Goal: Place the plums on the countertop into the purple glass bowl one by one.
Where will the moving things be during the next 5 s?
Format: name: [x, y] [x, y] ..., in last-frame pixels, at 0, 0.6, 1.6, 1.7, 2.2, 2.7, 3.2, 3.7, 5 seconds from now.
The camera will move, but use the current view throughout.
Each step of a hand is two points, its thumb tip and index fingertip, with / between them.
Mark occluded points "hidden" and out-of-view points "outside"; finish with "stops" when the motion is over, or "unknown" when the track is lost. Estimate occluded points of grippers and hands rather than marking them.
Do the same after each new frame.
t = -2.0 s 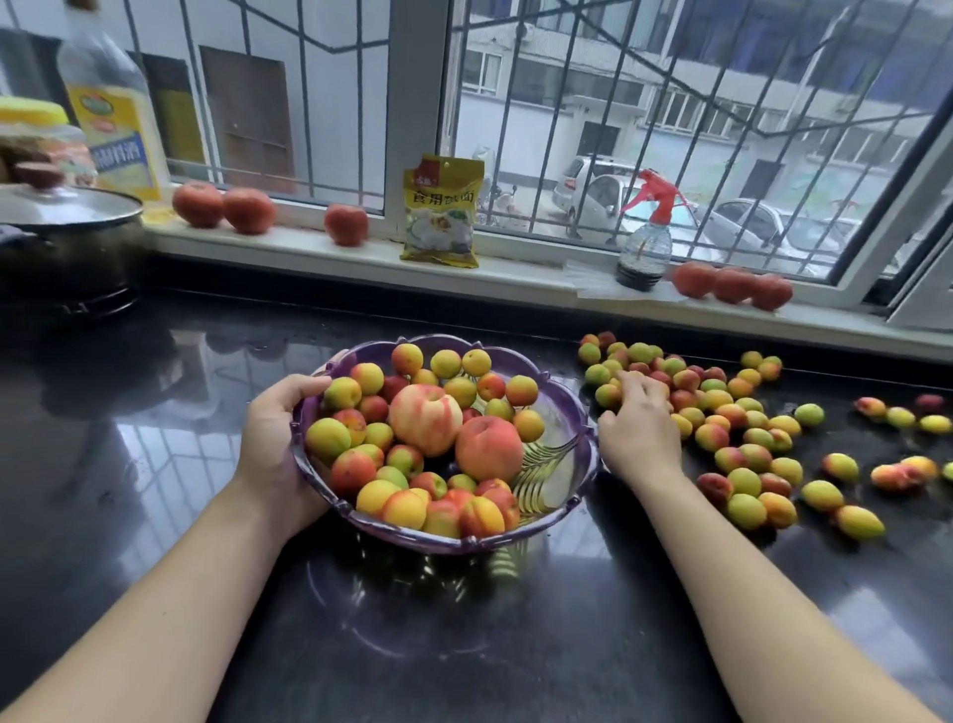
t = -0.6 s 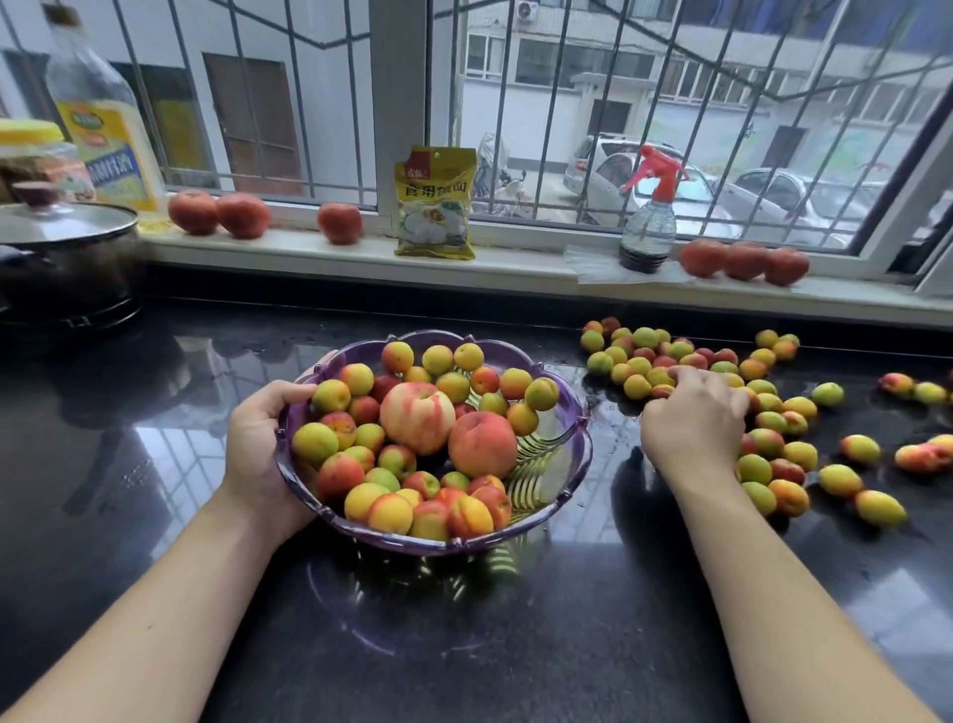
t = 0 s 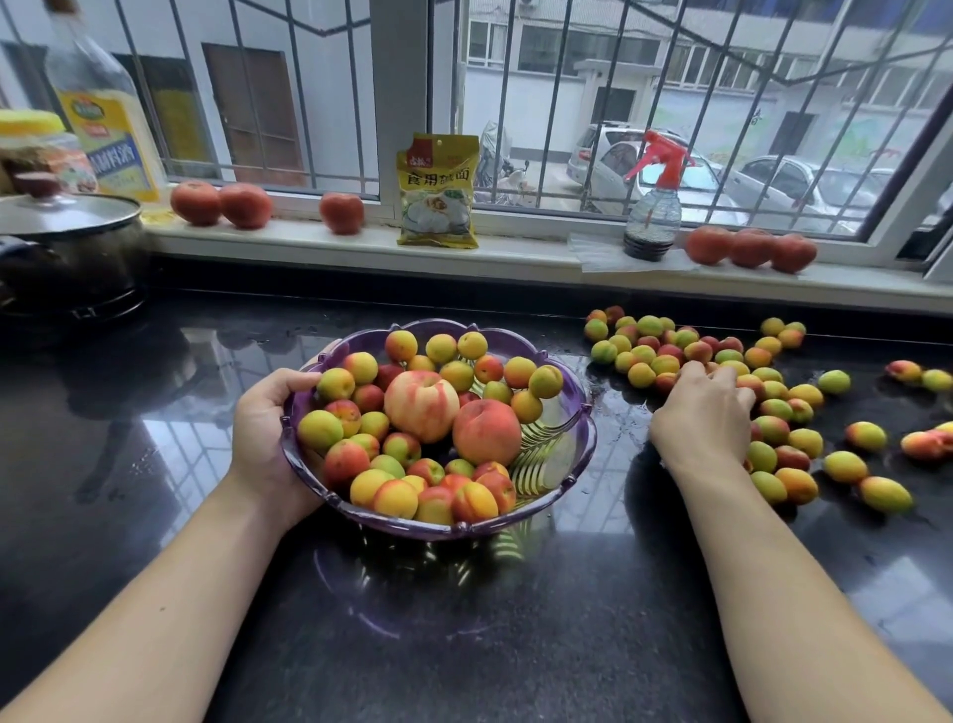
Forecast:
purple glass bowl: [438, 429] [442, 429] [440, 432] [441, 432] [439, 428] [440, 428] [447, 433] [441, 430] [457, 433]
yellow plum: hidden [547, 422] [524, 453] stops
green plum: [603, 352] hidden hidden hidden [564, 419] [536, 416] stops
green and red plum: [596, 329] [596, 329] [596, 329] [596, 329] [596, 329] [596, 329] [586, 351] [571, 384] [531, 377]
left hand: [328, 373]/[372, 365] [329, 375]/[376, 367] [330, 375]/[375, 359] [329, 377]/[373, 360] [328, 376]/[369, 366] [323, 376]/[363, 360] [322, 378]/[356, 356] [320, 377]/[355, 355] [314, 374]/[347, 338]
right hand: [677, 407]/[690, 382] [536, 399]/[550, 389] [600, 358]/[595, 330] [599, 357]/[590, 342] [554, 420]/[553, 401] [623, 385]/[615, 372] [595, 342]/[592, 323] [567, 379]/[561, 374] [593, 335]/[592, 314]

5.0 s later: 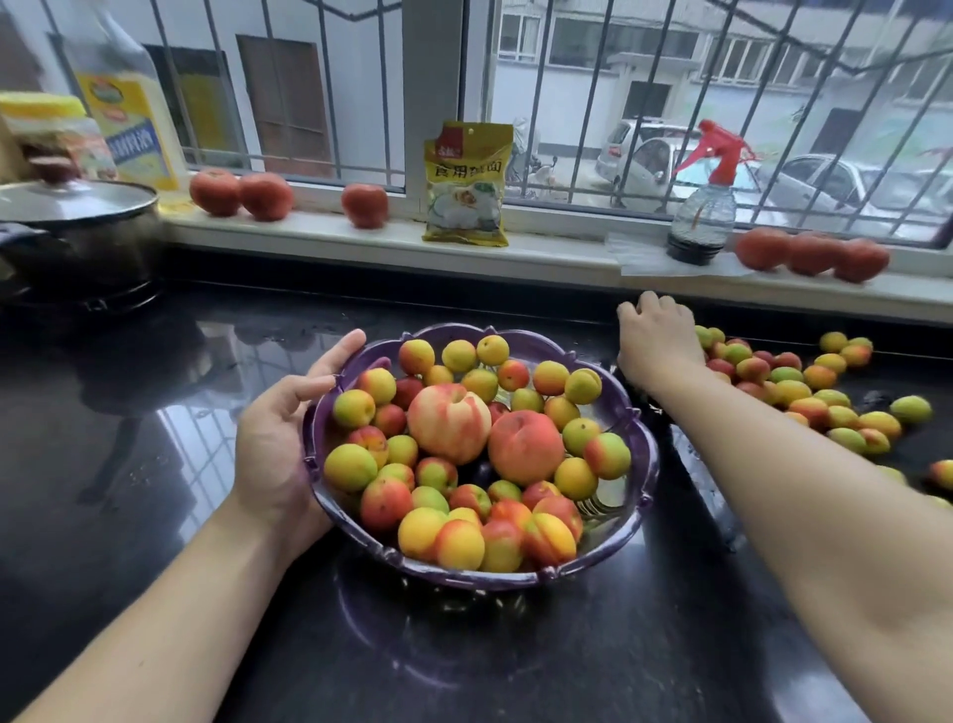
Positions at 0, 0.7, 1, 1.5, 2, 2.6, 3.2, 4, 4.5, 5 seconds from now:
purple glass bowl: [481, 455] [475, 445] [474, 445] [456, 439] [457, 439] [461, 440] [467, 440] [471, 439] [475, 439] [485, 438]
orange-red plum: hidden [620, 453] [585, 425] stops
orange-yellow plum: hidden hidden hidden hidden hidden [604, 444] [643, 433] stops
small yellow-green plum: hidden hidden hidden hidden hidden hidden hidden [637, 349] [550, 356] [550, 356]
left hand: [325, 384]/[364, 344] [336, 407]/[350, 336] [316, 386]/[333, 344] [315, 361]/[358, 339] [318, 374]/[347, 341] [325, 381]/[349, 342] [334, 385]/[354, 341] [338, 389]/[355, 342] [342, 391]/[358, 342] [356, 397]/[370, 343]
right hand: [631, 345]/[631, 322] [608, 470]/[606, 443] [731, 434]/[714, 423] [690, 360]/[682, 367] [681, 418]/[688, 397] [595, 413]/[594, 410] [652, 418]/[662, 356] [632, 355]/[635, 326] [643, 357]/[627, 351] [744, 497]/[722, 456]

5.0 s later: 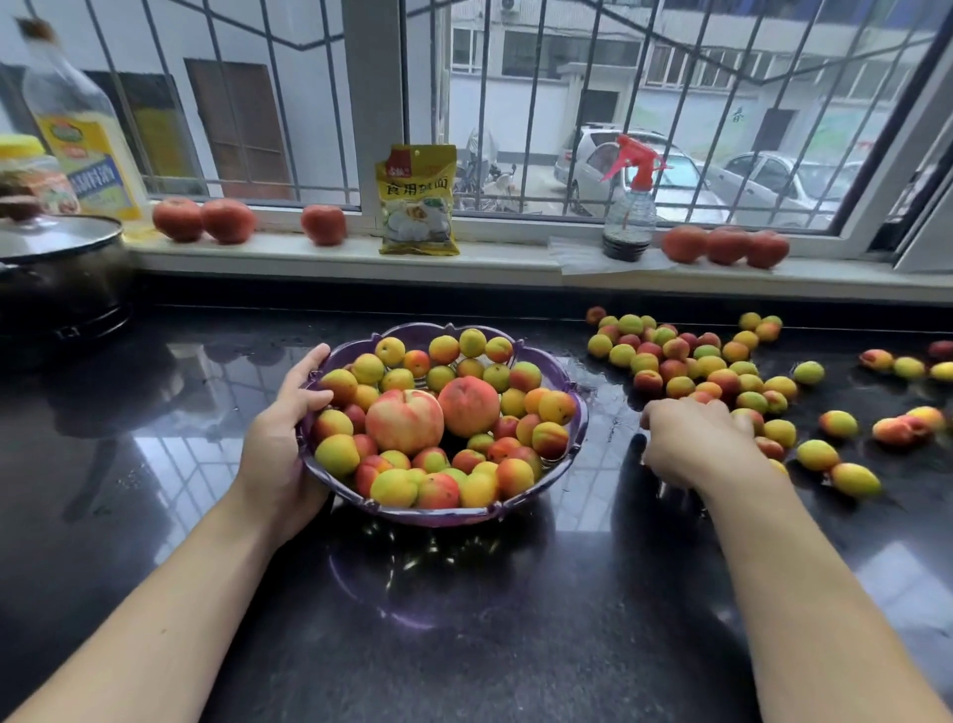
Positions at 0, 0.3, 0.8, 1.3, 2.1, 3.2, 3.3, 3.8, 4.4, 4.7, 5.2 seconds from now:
purple glass bowl: [442, 423] [442, 423] [435, 422] [445, 421] [474, 434] stops
yellow-green plum: [731, 470] [731, 470] [731, 470] [731, 470] [712, 436] [492, 465] stops
orange plum: [769, 475] [769, 475] [769, 475] [769, 475] hidden hidden hidden [744, 441] [534, 439] stops
left hand: [324, 395]/[334, 348] [327, 396]/[335, 350] [327, 393]/[335, 352] [325, 402]/[333, 359] [344, 433]/[326, 400] [337, 436]/[334, 402] [337, 436]/[343, 403] [338, 438]/[340, 403] [336, 435]/[327, 399] stops
right hand: [664, 455]/[648, 423] [681, 467]/[653, 430] [497, 380]/[490, 362] [597, 357]/[582, 349] [706, 435]/[707, 415] [737, 484]/[758, 432] [742, 487]/[760, 434] [728, 433]/[751, 413] [559, 413]/[548, 401] [746, 445]/[734, 418] [742, 466]/[745, 432]

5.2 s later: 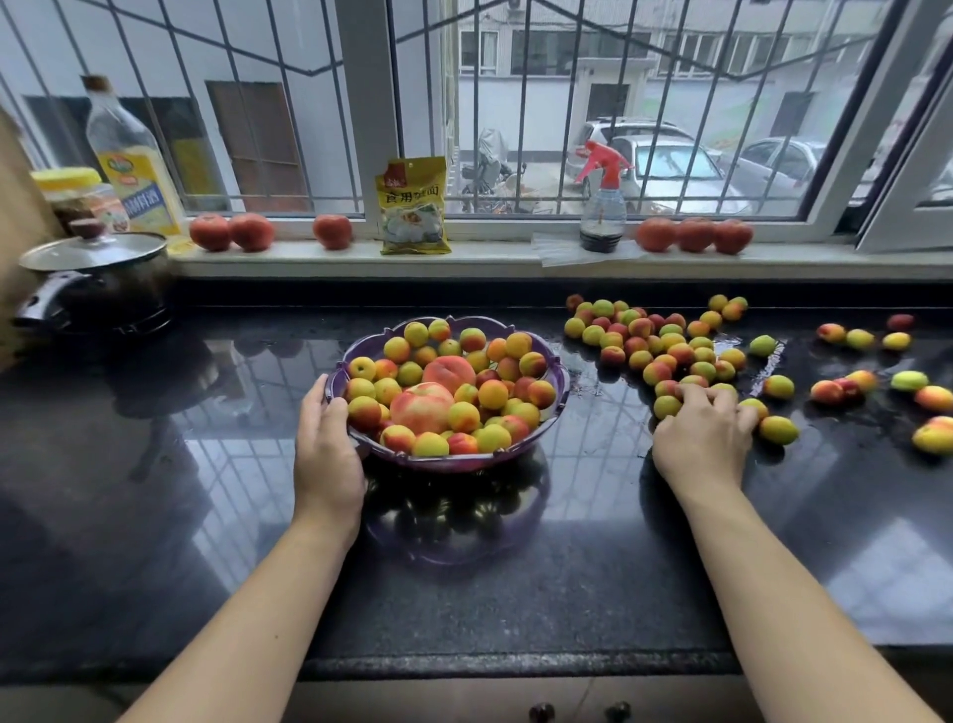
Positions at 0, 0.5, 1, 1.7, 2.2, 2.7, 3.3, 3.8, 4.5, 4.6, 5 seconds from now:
green plum: [667, 407] [591, 371] [496, 406] stops
yellow and red plum: hidden hidden hidden hidden [643, 390] [490, 353] hidden hidden hidden hidden hidden
dark red and green plum: [694, 409] [694, 409] [694, 409] [694, 409] [694, 409] [694, 409] [666, 401] [645, 394] [456, 376] stops
right hand: [679, 419]/[686, 392] [586, 369]/[594, 355] [590, 359]/[579, 357] [648, 407]/[650, 381] [634, 391]/[643, 379] [487, 345]/[486, 332] [669, 410]/[677, 398] [619, 391]/[627, 383] [558, 329]/[549, 336] [604, 351]/[597, 357] [635, 395]/[644, 358]

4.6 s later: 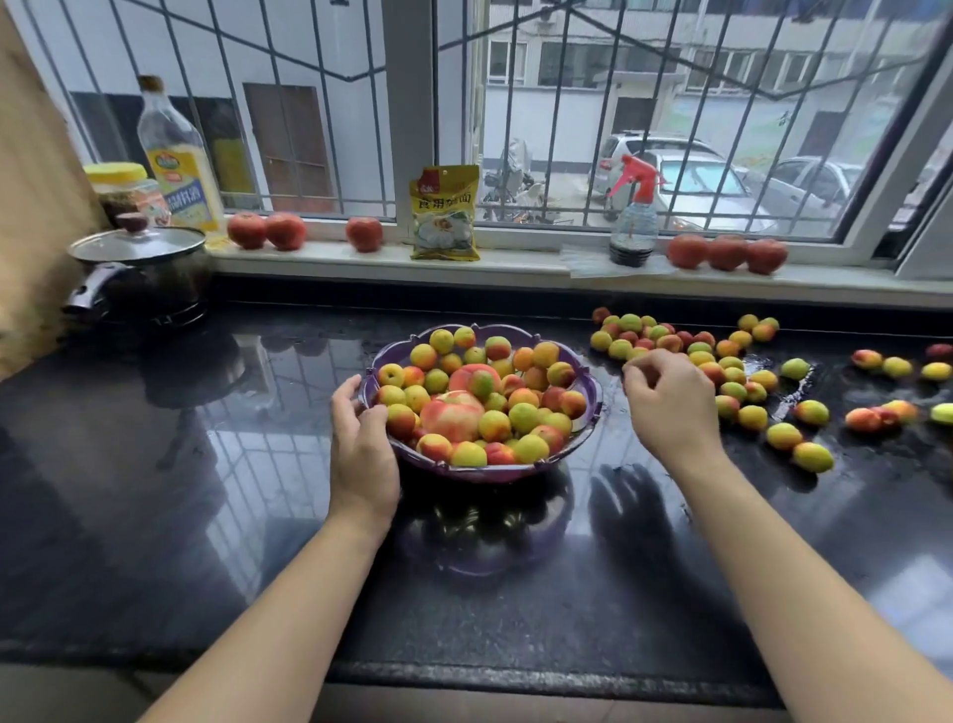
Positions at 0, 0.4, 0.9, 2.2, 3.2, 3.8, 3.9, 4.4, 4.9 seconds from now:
blushed yellow plum: hidden hidden [700, 391] [540, 372] [540, 372] [540, 372] [540, 372] [540, 372] hidden
yellow and red plum: [752, 417] [752, 417] [752, 417] [752, 417] [752, 417] [701, 403] [692, 401] [648, 389] [572, 412]
left hand: [376, 399]/[363, 374] [379, 404]/[364, 368] [377, 404]/[365, 368] [375, 400]/[367, 367] [372, 401]/[368, 367] [394, 399]/[376, 359] [393, 397]/[377, 359] [390, 393]/[377, 360] [392, 388]/[379, 361]
right hand: [636, 367]/[628, 373] [664, 413]/[674, 376] [671, 413]/[675, 394] [683, 407]/[701, 385] [569, 364]/[572, 358] [695, 414]/[730, 393] [695, 407]/[718, 392] [642, 388]/[642, 360] [546, 386]/[540, 384]

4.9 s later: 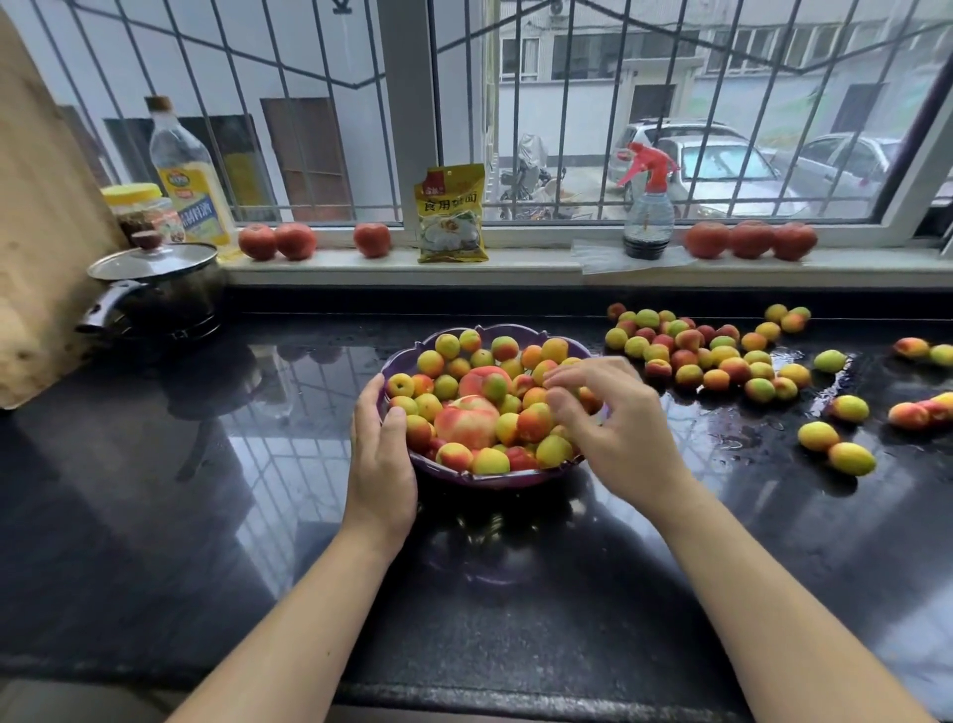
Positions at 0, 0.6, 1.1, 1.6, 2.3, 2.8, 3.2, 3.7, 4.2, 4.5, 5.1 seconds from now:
purple glass bowl: [491, 404] [501, 408] [508, 412] stops
oval yellow plum: [817, 437] [817, 437] [784, 439] [601, 380] [601, 380] [601, 380] [601, 380] hidden hidden hidden hidden
oval yellow-red plum: [850, 459] [850, 459] [850, 459] [850, 459] [733, 408] [666, 379] [610, 385] stops
small yellow-orange plum: [688, 376] [688, 376] [688, 376] [688, 376] [688, 376] [688, 376] [688, 376] [685, 376] [681, 376] [679, 376] [579, 372]
left hand: [392, 397]/[381, 369] [413, 431]/[382, 401] [410, 430]/[373, 407] [402, 429]/[373, 403] [403, 432]/[375, 403] [396, 433]/[377, 402] [420, 442]/[380, 409] [421, 447]/[381, 403] [421, 444]/[384, 402] [419, 442]/[382, 404] [408, 439]/[383, 403]
right hand: [551, 390]/[546, 388] [706, 446]/[717, 411] [769, 435]/[793, 414] [642, 343]/[637, 343] [760, 448]/[743, 430] [661, 378]/[669, 370] [734, 383]/[712, 381] [681, 403]/[682, 363] [671, 389]/[685, 386] [665, 373]/[673, 352] [703, 347]/[692, 340]

